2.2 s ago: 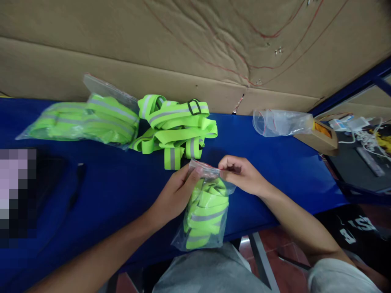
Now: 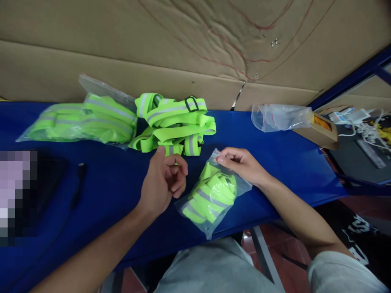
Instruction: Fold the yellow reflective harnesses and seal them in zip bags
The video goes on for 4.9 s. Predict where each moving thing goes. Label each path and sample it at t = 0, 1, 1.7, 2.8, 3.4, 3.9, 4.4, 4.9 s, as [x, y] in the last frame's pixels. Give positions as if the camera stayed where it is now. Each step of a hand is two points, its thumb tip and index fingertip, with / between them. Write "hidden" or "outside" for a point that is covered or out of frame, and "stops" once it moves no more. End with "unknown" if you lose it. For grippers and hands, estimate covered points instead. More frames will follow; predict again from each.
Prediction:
zip bag with folded yellow harness: [212, 195] [225, 176] [255, 140] stops
yellow reflective harness with black buckle: [175, 115] [175, 115] [175, 115] [227, 121] [224, 141] [229, 152] [227, 149] [227, 148]
left hand: [166, 142]/[183, 176] [204, 173]/[201, 188] [204, 168]/[200, 184] [200, 177]/[199, 146] [184, 165]/[190, 151] [196, 180]/[188, 157] [204, 173]/[200, 163] [201, 172]/[199, 172]
right hand: [216, 160]/[216, 164] [231, 139]/[233, 146] [206, 123]/[197, 101] unknown

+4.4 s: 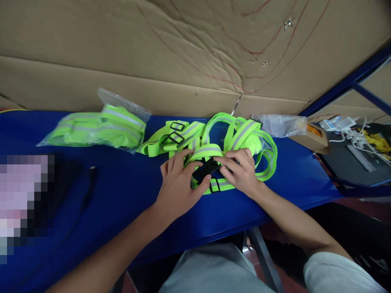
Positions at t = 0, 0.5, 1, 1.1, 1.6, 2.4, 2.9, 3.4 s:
yellow reflective harness with black buckle: [227, 153] [227, 152] [229, 150] [230, 150] [231, 152] [230, 156] [235, 166] [232, 166]
left hand: [207, 175]/[203, 166] [203, 174]/[201, 174] [203, 168]/[203, 176] [205, 171]/[205, 175] [208, 183]/[207, 175] [213, 184]/[210, 178] [211, 182]/[215, 168] [206, 163]/[213, 157]
right hand: [223, 162]/[213, 159] [218, 167]/[208, 161] [213, 175]/[208, 155] [213, 174]/[210, 158] [220, 172]/[219, 178] [223, 170]/[218, 167] [250, 181]/[237, 176] [226, 216]/[233, 192]

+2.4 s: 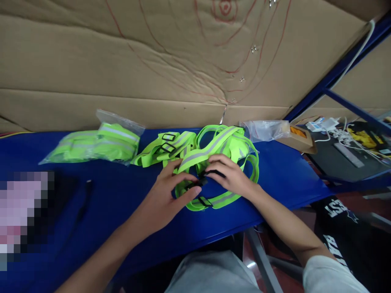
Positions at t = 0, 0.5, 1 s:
yellow reflective harness with black buckle: [217, 161] [222, 170] [223, 171]
left hand: [199, 188]/[198, 183] [196, 186]/[201, 173] [194, 169]/[201, 163]
right hand: [209, 174]/[205, 172] [235, 183]/[222, 179] [216, 219]/[222, 195]

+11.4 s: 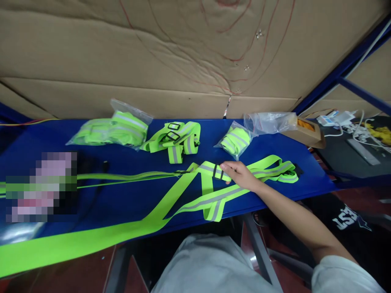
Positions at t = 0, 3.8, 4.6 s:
yellow reflective harness with black buckle: [199, 189] [206, 175] [198, 168]
right hand: [220, 167]/[229, 176] [261, 133]/[254, 123] [225, 150]/[208, 141]

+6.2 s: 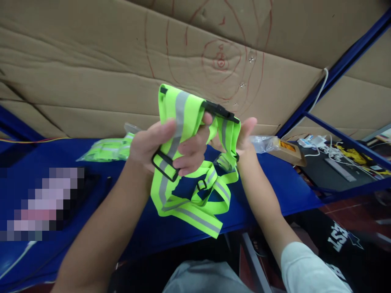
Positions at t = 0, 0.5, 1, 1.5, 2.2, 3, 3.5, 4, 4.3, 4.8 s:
yellow reflective harness with black buckle: [195, 159] [196, 174] [191, 164] [183, 163] [179, 150] [188, 150] [182, 149] [186, 155] [188, 154] [194, 151]
left hand: [180, 123]/[208, 128] [194, 164]/[196, 161] [153, 118]/[170, 131] [153, 104]/[158, 121] [164, 84]/[165, 94] [204, 111]/[203, 120] [167, 86]/[194, 107] [159, 84]/[179, 109] [175, 99]/[181, 122] [191, 136]/[201, 148]

